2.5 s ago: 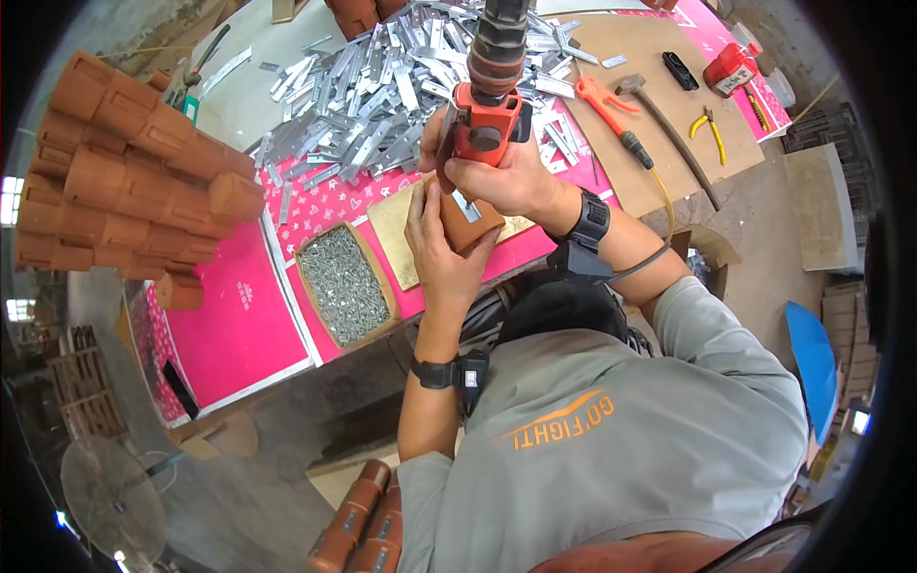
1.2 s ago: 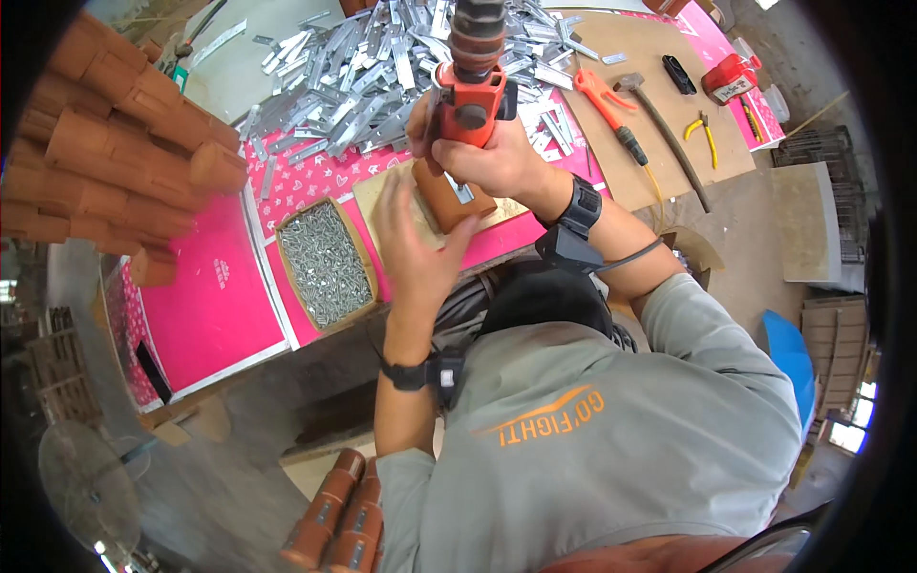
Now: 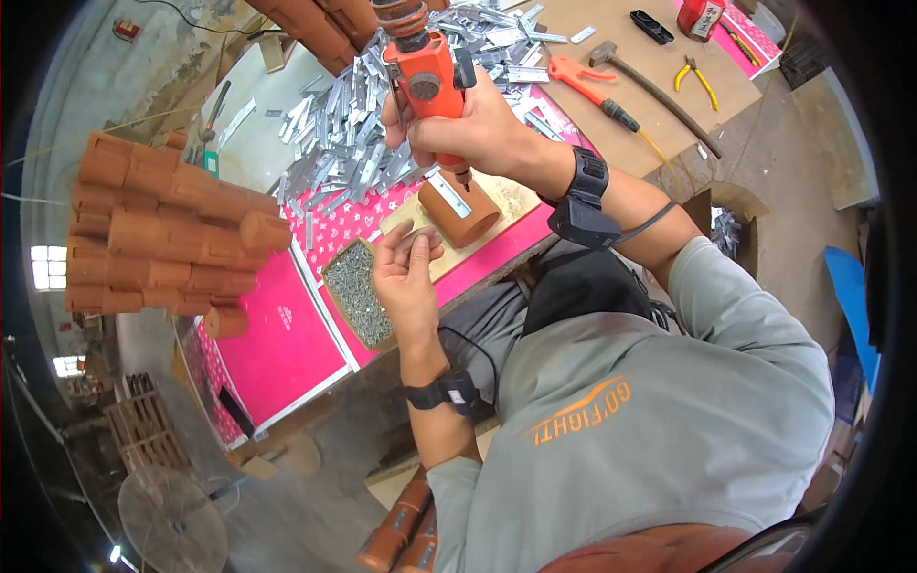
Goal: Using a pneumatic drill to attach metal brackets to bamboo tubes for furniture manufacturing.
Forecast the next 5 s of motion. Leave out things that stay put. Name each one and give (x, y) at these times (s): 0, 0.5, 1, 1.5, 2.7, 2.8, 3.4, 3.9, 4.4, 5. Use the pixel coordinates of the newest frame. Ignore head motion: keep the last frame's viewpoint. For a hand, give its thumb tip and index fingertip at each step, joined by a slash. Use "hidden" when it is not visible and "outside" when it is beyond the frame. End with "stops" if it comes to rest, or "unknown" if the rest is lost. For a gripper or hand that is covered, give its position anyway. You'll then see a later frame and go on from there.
orange pneumatic drill: (426, 79) (428, 72) (425, 94) (410, 93) (406, 113) (406, 111) (407, 114) (448, 95) (461, 135) (476, 143)
left hand: (420, 237)/(416, 230) (453, 214)/(451, 207) (458, 213)/(454, 207) (447, 191)/(437, 186) (489, 208)/(422, 181) (491, 208)/(422, 179) (495, 204)/(418, 177) (375, 264)/(356, 257) (359, 281)/(341, 275) (473, 237)/(428, 164)
right hand: (414, 134)/(392, 117) (410, 135)/(387, 114) (412, 148)/(386, 131) (397, 145)/(377, 123) (399, 153)/(381, 136) (398, 153)/(380, 138) (397, 156)/(388, 147) (442, 144)/(420, 121) (464, 173)/(444, 161) (473, 175)/(452, 153)

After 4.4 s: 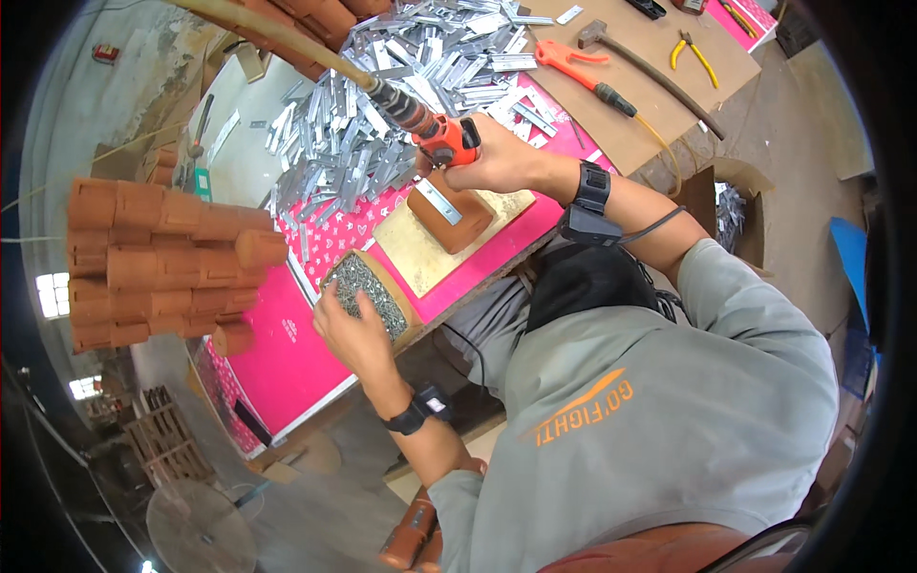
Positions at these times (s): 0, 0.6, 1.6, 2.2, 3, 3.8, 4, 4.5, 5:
orange pneumatic drill: (444, 139) (462, 144) (459, 135) (450, 140) (451, 143) (457, 140) (454, 139) (461, 137) (470, 135)
flat metal bracket: hidden hidden hidden (412, 165) (430, 184) (449, 197) stops
left hand: (356, 292)/(338, 288) (467, 239)/(415, 169) (387, 172)/(375, 157) (410, 160)/(392, 145) (429, 175)/(417, 171) (391, 257)/(366, 244) (368, 297)/(355, 292) (357, 298)/(350, 291) (353, 301)/(345, 288)
right hand: (450, 179)/(429, 168) (460, 179)/(437, 157) (453, 172)/(434, 153) (450, 178)/(437, 161) (451, 179)/(440, 160) (457, 178)/(442, 161) (455, 178)/(440, 161) (459, 174)/(440, 153) (464, 172)/(443, 149)

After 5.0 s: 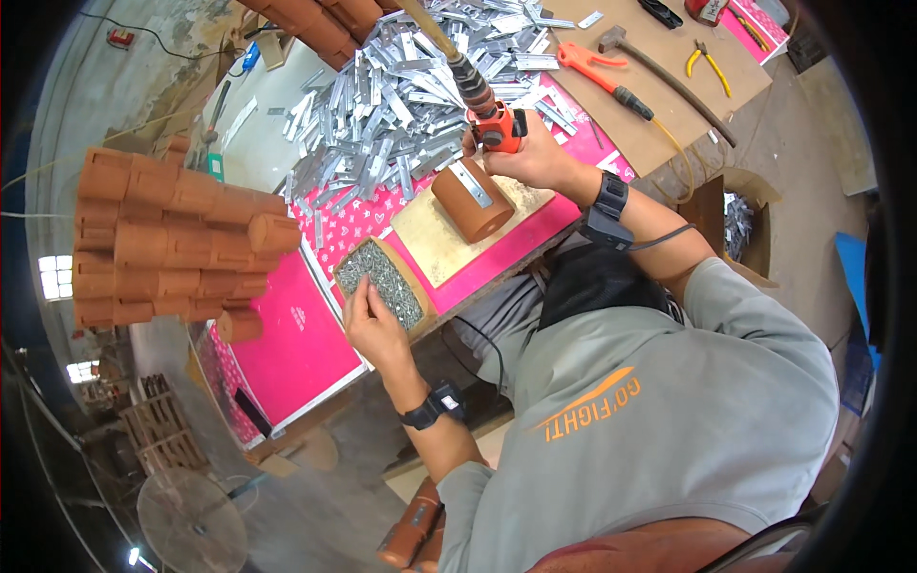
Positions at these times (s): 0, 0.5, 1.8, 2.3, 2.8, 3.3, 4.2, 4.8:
orange pneumatic drill: (496, 127) (502, 113) (488, 88) (494, 98) (473, 97) (469, 95) (467, 110) (442, 110)
small silver screw: hidden (380, 269) (502, 223) (503, 223) (483, 197) (478, 191) hidden hidden
left hand: (368, 289)/(361, 276) (380, 280)/(378, 269) (505, 231)/(500, 225) (509, 230)/(501, 226) (491, 205)/(483, 201) (484, 198)/(474, 193) (466, 225)/(412, 203) (377, 288)/(371, 288)
right hand: (488, 163)/(469, 140) (497, 154)/(472, 136) (466, 155)/(436, 127) (472, 165)/(441, 134) (453, 156)/(430, 125) (452, 140)/(429, 111) (446, 153)/(432, 133) (436, 160)/(415, 134)

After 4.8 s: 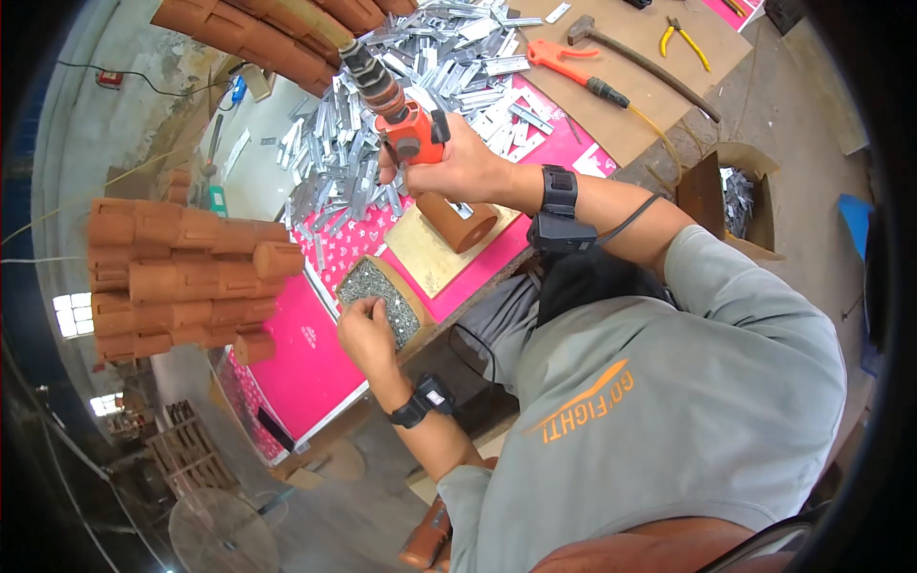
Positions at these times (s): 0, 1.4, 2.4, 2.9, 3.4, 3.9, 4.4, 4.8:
orange pneumatic drill: (408, 133) (426, 102) (409, 96) (422, 100) (428, 97) (417, 111) (420, 104) (414, 110)
small silver screw: hidden (472, 224) (440, 186) hidden hidden hidden hidden hidden
left hand: (379, 303)/(374, 303) (473, 228)/(472, 224) (448, 192)/(438, 189) (465, 199)/(424, 186) (491, 208)/(423, 180) (447, 193)/(439, 188) (470, 201)/(421, 180) (487, 202)/(415, 177)
right hand: (409, 181)/(386, 159) (423, 165)/(398, 151) (402, 142)/(378, 119) (406, 142)/(386, 120) (410, 143)/(391, 124) (407, 153)/(382, 126) (409, 147)/(388, 129) (404, 153)/(395, 143)

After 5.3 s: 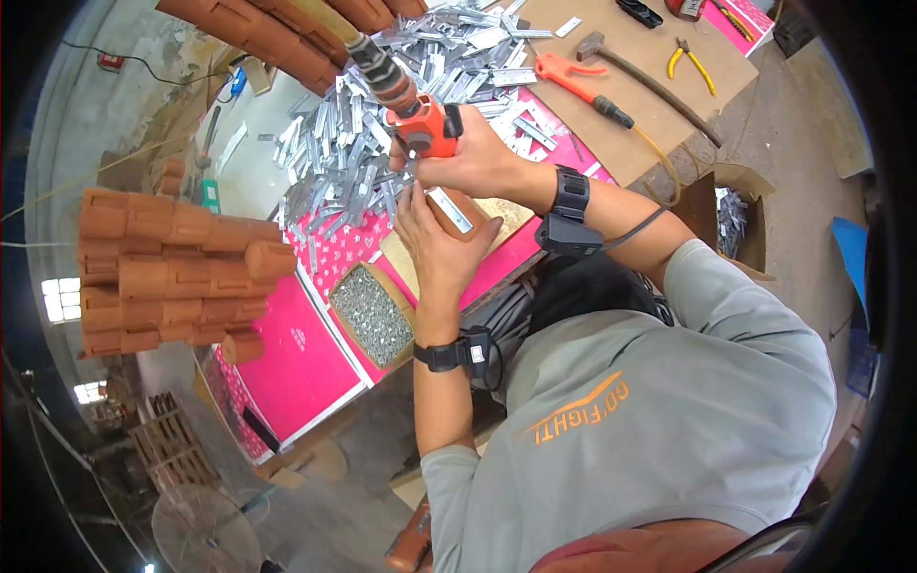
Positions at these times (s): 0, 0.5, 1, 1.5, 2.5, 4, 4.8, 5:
orange pneumatic drill: (423, 126) (460, 157) (474, 155) (471, 156) (501, 126) (503, 132) (492, 128) (494, 130)
left hand: (489, 219)/(418, 182) (468, 253)/(412, 201) (470, 270)/(412, 207) (453, 259)/(403, 209) (412, 181)/(381, 166) (464, 191)/(442, 172) (446, 207)/(416, 195) (389, 261)/(370, 256)
right hand: (419, 172)/(394, 143) (457, 189)/(440, 168) (467, 188)/(449, 165) (468, 188)/(453, 172) (489, 155)/(477, 139) stops

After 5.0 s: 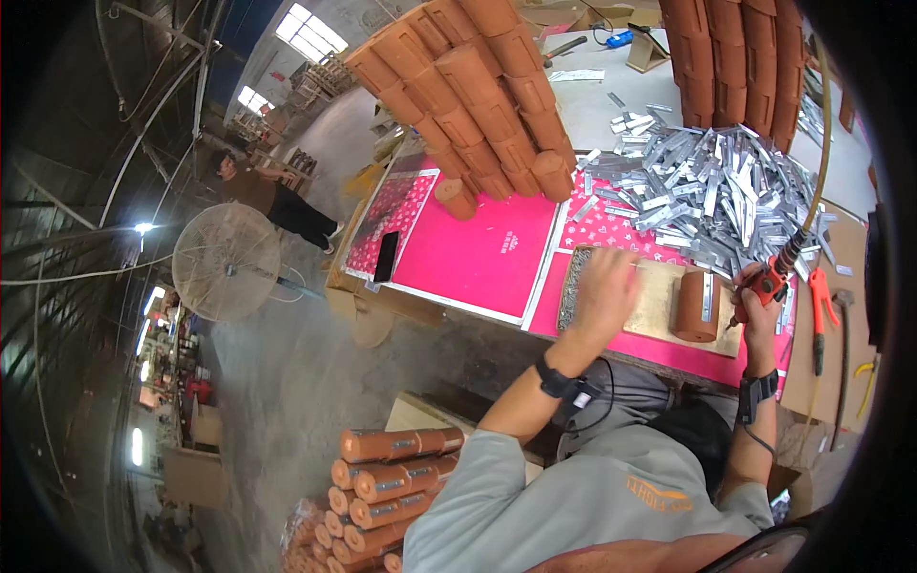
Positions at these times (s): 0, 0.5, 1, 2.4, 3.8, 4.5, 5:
orange pneumatic drill: (767, 282) (766, 285) (767, 281) (781, 258) (755, 251) (734, 252) (752, 251)
left hand: (641, 276)/(636, 259) (603, 299)/(598, 294) (601, 294)/(598, 290) (696, 337)/(696, 331) (703, 324)/(699, 293) (695, 334)/(685, 275) (610, 293)/(606, 286)
right hand: (746, 295)/(750, 275) (745, 296)/(747, 279) (746, 293)/(747, 274) (750, 282)/(748, 260) (727, 270)/(729, 240) (706, 270)/(709, 251) (728, 267)/(724, 245)

